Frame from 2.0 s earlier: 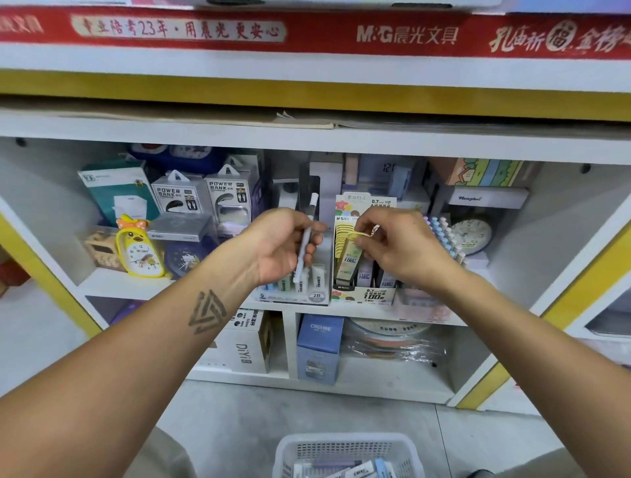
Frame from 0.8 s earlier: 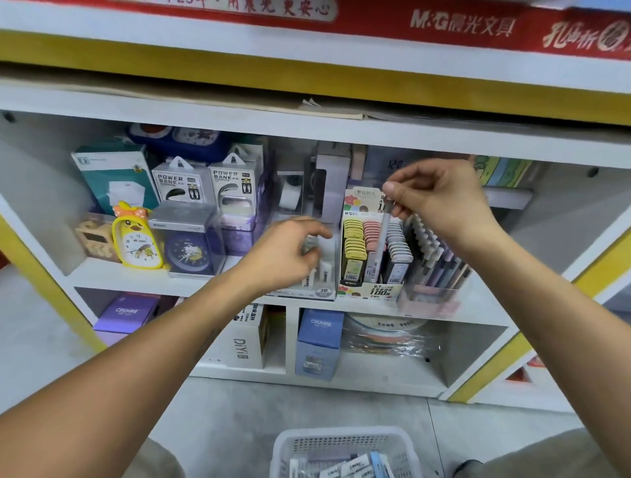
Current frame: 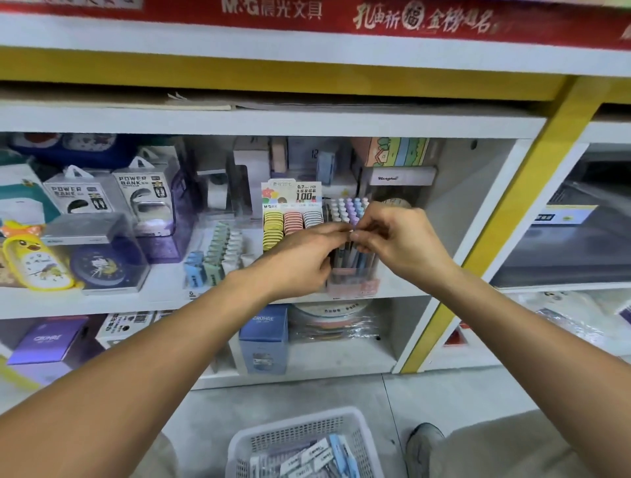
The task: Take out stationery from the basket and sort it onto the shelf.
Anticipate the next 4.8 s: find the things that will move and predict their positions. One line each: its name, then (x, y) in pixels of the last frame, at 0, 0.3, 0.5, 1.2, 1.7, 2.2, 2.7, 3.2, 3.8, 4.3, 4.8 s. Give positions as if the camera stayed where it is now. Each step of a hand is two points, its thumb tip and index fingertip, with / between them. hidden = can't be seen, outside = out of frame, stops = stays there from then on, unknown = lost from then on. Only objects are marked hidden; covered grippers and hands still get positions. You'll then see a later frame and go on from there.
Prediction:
bunch of white and blue lead cases: (320, 458) (320, 458) (320, 458) (320, 458) (320, 458) (304, 473) outside (312, 470) outside outside (287, 411)
blue lead case: hidden hidden hidden hidden hidden hidden hidden hidden hidden (316, 458) (328, 408)
left hand: (323, 259)/(360, 232) (322, 261)/(354, 230) (315, 261)/(344, 230) (264, 457)/(259, 450) outside/(260, 459) outside/(275, 473) outside/(301, 460) outside/(301, 463) outside/(319, 476) outside (310, 409)/(309, 407)
right hand: (353, 235)/(359, 234) (349, 242)/(352, 244) (354, 238)/(349, 236) (344, 451)/(348, 451) outside/(341, 445) (323, 476)/(331, 470) outside outside outside (315, 465)/(314, 469) (336, 413)/(330, 401)

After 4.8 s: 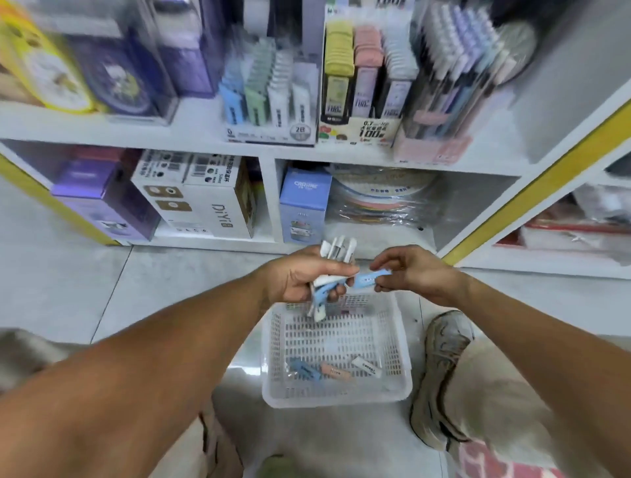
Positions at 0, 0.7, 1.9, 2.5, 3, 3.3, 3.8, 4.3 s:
bunch of white and blue lead cases: (330, 274) (248, 103) (178, 67) (157, 1) (209, 60) (214, 62) (216, 71) (219, 71)
blue lead case: (371, 279) (314, 66) (236, 83) hidden hidden hidden hidden hidden
white lead case: hidden hidden hidden (214, 64) (279, 18) (285, 23) (298, 70) (299, 76)
left hand: (356, 276)/(355, 274) (273, 46)/(276, 58) outside/(179, 8) outside outside/(210, 2) outside/(219, 8) (219, 1)/(221, 19) (226, 7)/(225, 25)
right hand: (379, 284)/(373, 273) (323, 16)/(340, 45) (241, 63)/(228, 65) (239, 83)/(229, 68) (275, 42)/(278, 13) outside (301, 62)/(296, 55) (300, 68)/(299, 64)

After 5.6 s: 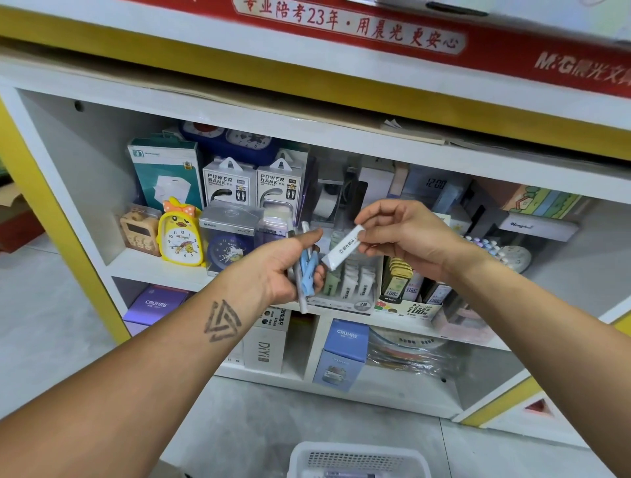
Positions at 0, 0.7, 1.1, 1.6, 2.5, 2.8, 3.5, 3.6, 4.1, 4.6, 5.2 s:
bunch of white and blue lead cases: (307, 268) (310, 261) (311, 268) (314, 270) (308, 270) (309, 271) (310, 273) (310, 272) (309, 263) (301, 255) (304, 265)
white lead case: (343, 247) (333, 241) (377, 246) (367, 265) hidden hidden hidden hidden hidden hidden hidden
white lead case: hidden hidden hidden hidden (360, 238) (368, 237) (367, 258) (366, 261) hidden hidden hidden
blue lead case: hidden hidden hidden hidden hidden hidden hidden hidden (330, 261) (331, 258) (369, 238)
left hand: (329, 236)/(327, 256) (343, 250)/(338, 251) (335, 254)/(332, 256) (337, 260)/(337, 256) (326, 262)/(333, 260) (326, 263)/(331, 261) (326, 262)/(330, 259) (325, 259)/(329, 256) (323, 245)/(329, 242) (315, 233)/(319, 233) (311, 252)/(312, 242)
right hand: (361, 241)/(356, 226) (344, 264)/(343, 244) (384, 231)/(376, 228) (370, 261)/(364, 261) (375, 220)/(376, 219) (381, 220)/(379, 218) (368, 255)/(363, 253) (373, 255)/(366, 257) (317, 251)/(332, 247) (336, 274)/(324, 236) (373, 229)/(373, 223)

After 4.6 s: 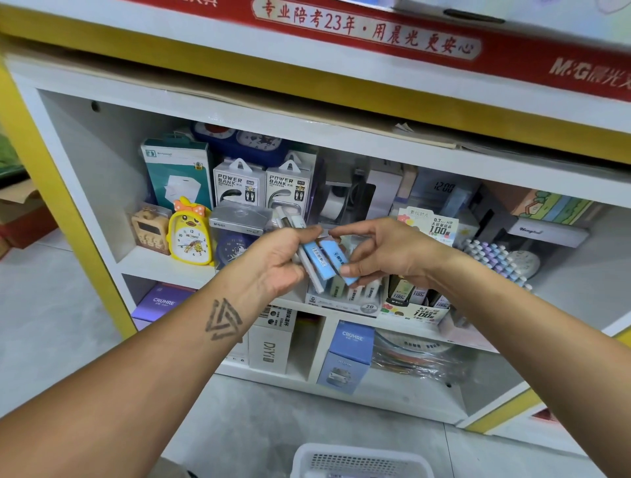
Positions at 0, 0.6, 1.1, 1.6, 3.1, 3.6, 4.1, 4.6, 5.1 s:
bunch of white and blue lead cases: (310, 256) (312, 266) (280, 239) (273, 247) (275, 243) (277, 244) (281, 246) (368, 246) (434, 267)
blue lead case: (339, 260) (377, 240) (332, 240) (327, 253) hidden hidden hidden hidden hidden
blue lead case: (318, 260) (320, 269) (290, 241) (285, 248) (325, 245) (324, 245) (321, 250) hidden hidden
slim grey pen with white cap: (307, 263) (313, 272) (281, 253) (273, 258) (283, 257) (285, 260) (291, 265) (389, 262) (518, 281)
left hand: (323, 235)/(327, 235) (319, 254)/(321, 243) (293, 236)/(303, 228) (287, 245)/(302, 244) (289, 247)/(301, 239) (296, 247)/(302, 242) (308, 251)/(312, 248) (395, 246)/(398, 253) (455, 268)/(454, 270)
right hand: (344, 276)/(332, 238) (381, 232)/(381, 225) (344, 235)/(341, 230) (331, 246)/(328, 240) (337, 240)/(332, 236) (332, 243)/(327, 239) (334, 243)/(320, 240) (408, 227)/(404, 218) (532, 245)/(539, 237)

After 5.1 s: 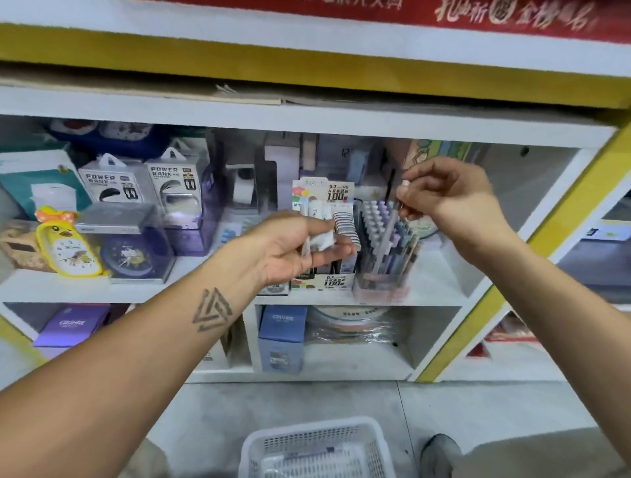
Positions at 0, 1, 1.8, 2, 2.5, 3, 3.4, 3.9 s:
bunch of white and blue lead cases: (318, 233) (352, 225) (352, 228) (357, 230) (306, 219) (221, 209) (203, 219) (206, 219)
slim grey pen with white cap: (388, 232) (399, 260) (404, 262) (402, 263) hidden hidden hidden hidden
white lead case: hidden hidden (365, 228) (375, 232) (358, 208) (266, 225) (275, 216) (275, 231)
left hand: (336, 230)/(340, 233) (364, 234)/(368, 232) (362, 243)/(370, 235) (372, 247)/(383, 240) (330, 216)/(332, 219) (247, 233)/(240, 227) (214, 219)/(222, 222) (220, 221)/(223, 223)
right hand: (401, 194)/(406, 185) (405, 251)/(402, 251) (408, 245)/(404, 247) (405, 227)/(400, 227) (358, 207)/(352, 206) (284, 220)/(279, 210) (291, 203)/(283, 200) (279, 223)/(273, 222)

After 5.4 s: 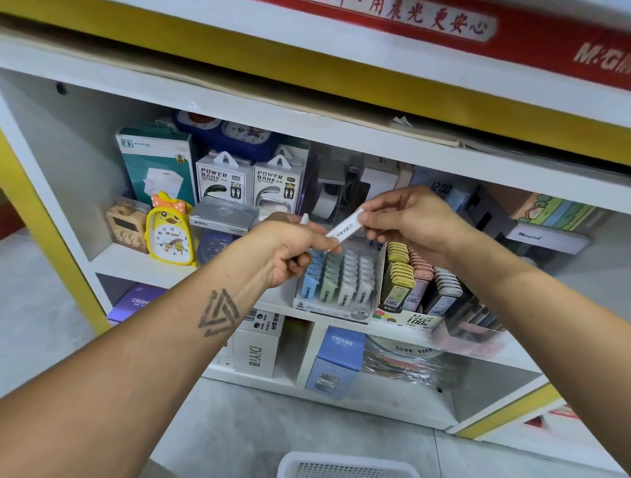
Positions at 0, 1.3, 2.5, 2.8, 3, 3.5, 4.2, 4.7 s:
white lead case: hidden (342, 233) (364, 232) (353, 248) (352, 249) hidden hidden hidden
left hand: (332, 242)/(329, 242) (330, 240)/(332, 235) (331, 279)/(337, 270) (327, 290)/(336, 272) (327, 291)/(337, 272) (342, 287)/(350, 282) outside outside
right hand: (364, 218)/(362, 214) (354, 224)/(352, 230) (368, 221)/(362, 220) (356, 237)/(349, 232) (355, 242)/(348, 236) (384, 252)/(364, 253) outside outside

